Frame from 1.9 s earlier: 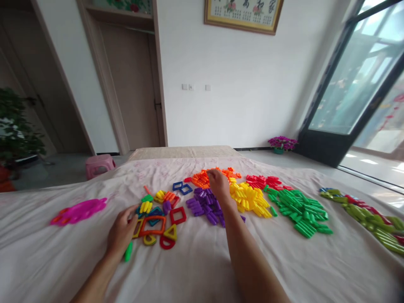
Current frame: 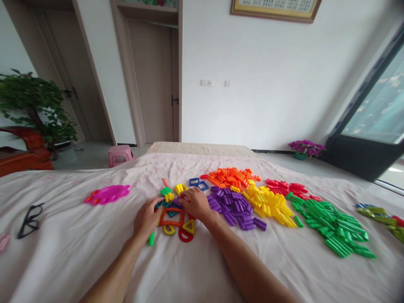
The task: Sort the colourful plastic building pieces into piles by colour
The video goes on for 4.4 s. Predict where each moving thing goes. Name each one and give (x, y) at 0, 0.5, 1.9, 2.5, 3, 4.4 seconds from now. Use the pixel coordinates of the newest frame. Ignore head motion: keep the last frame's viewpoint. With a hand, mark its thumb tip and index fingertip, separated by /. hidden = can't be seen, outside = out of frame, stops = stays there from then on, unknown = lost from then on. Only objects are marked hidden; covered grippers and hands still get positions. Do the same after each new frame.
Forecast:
yellow ridged block: (169, 198) (169, 198) (171, 199) (215, 168) hidden hidden
yellow ridged block: (179, 189) (179, 189) (179, 189) (179, 189) (179, 189) (249, 178)
right hand: (180, 199)/(181, 199) (186, 192)/(184, 195) (173, 201)/(170, 199) (218, 171)/(216, 169) unknown

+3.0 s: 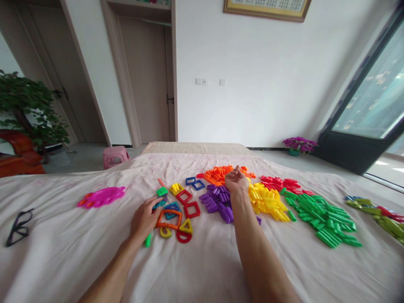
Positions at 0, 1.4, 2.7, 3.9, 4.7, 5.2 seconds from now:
yellow ridged block: (175, 189) (243, 175) hidden hidden hidden hidden
blue square tile: (190, 181) (190, 181) (190, 181) (199, 183) stops

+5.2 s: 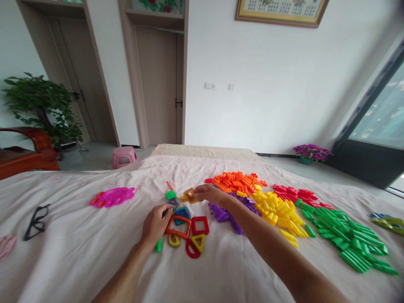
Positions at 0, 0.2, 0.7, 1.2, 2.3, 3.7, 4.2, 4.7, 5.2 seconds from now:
red and yellow square tile: (191, 195) (190, 195) (192, 180) (194, 187) stops
yellow square tile: (184, 198) (182, 200) (187, 205) (187, 205) (195, 194) stops
red and yellow square tile: (200, 226) (200, 226) (200, 226) (200, 226) (200, 226) (194, 230) (197, 234) (200, 226) (198, 207)
yellow triangle tile: (199, 242) (199, 242) (199, 242) (199, 242) (199, 242) (199, 242) (194, 251) (184, 248) (184, 248)
red semicircle tile: (192, 250) (192, 250) (192, 250) (192, 250) (192, 250) (192, 250) (185, 253) (174, 250) (174, 250)
right hand: (192, 196)/(192, 199) (193, 194)/(191, 197) (193, 184)/(194, 186) (196, 188)/(194, 185) (199, 200)/(199, 197) (193, 232)/(187, 230) (201, 256)/(198, 242) (201, 207)/(202, 221) (201, 211)/(200, 210)

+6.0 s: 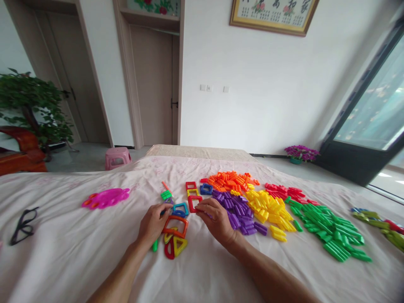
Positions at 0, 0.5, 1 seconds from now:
right hand: (197, 212)/(194, 209) (202, 202)/(199, 203) (201, 203)/(196, 203)

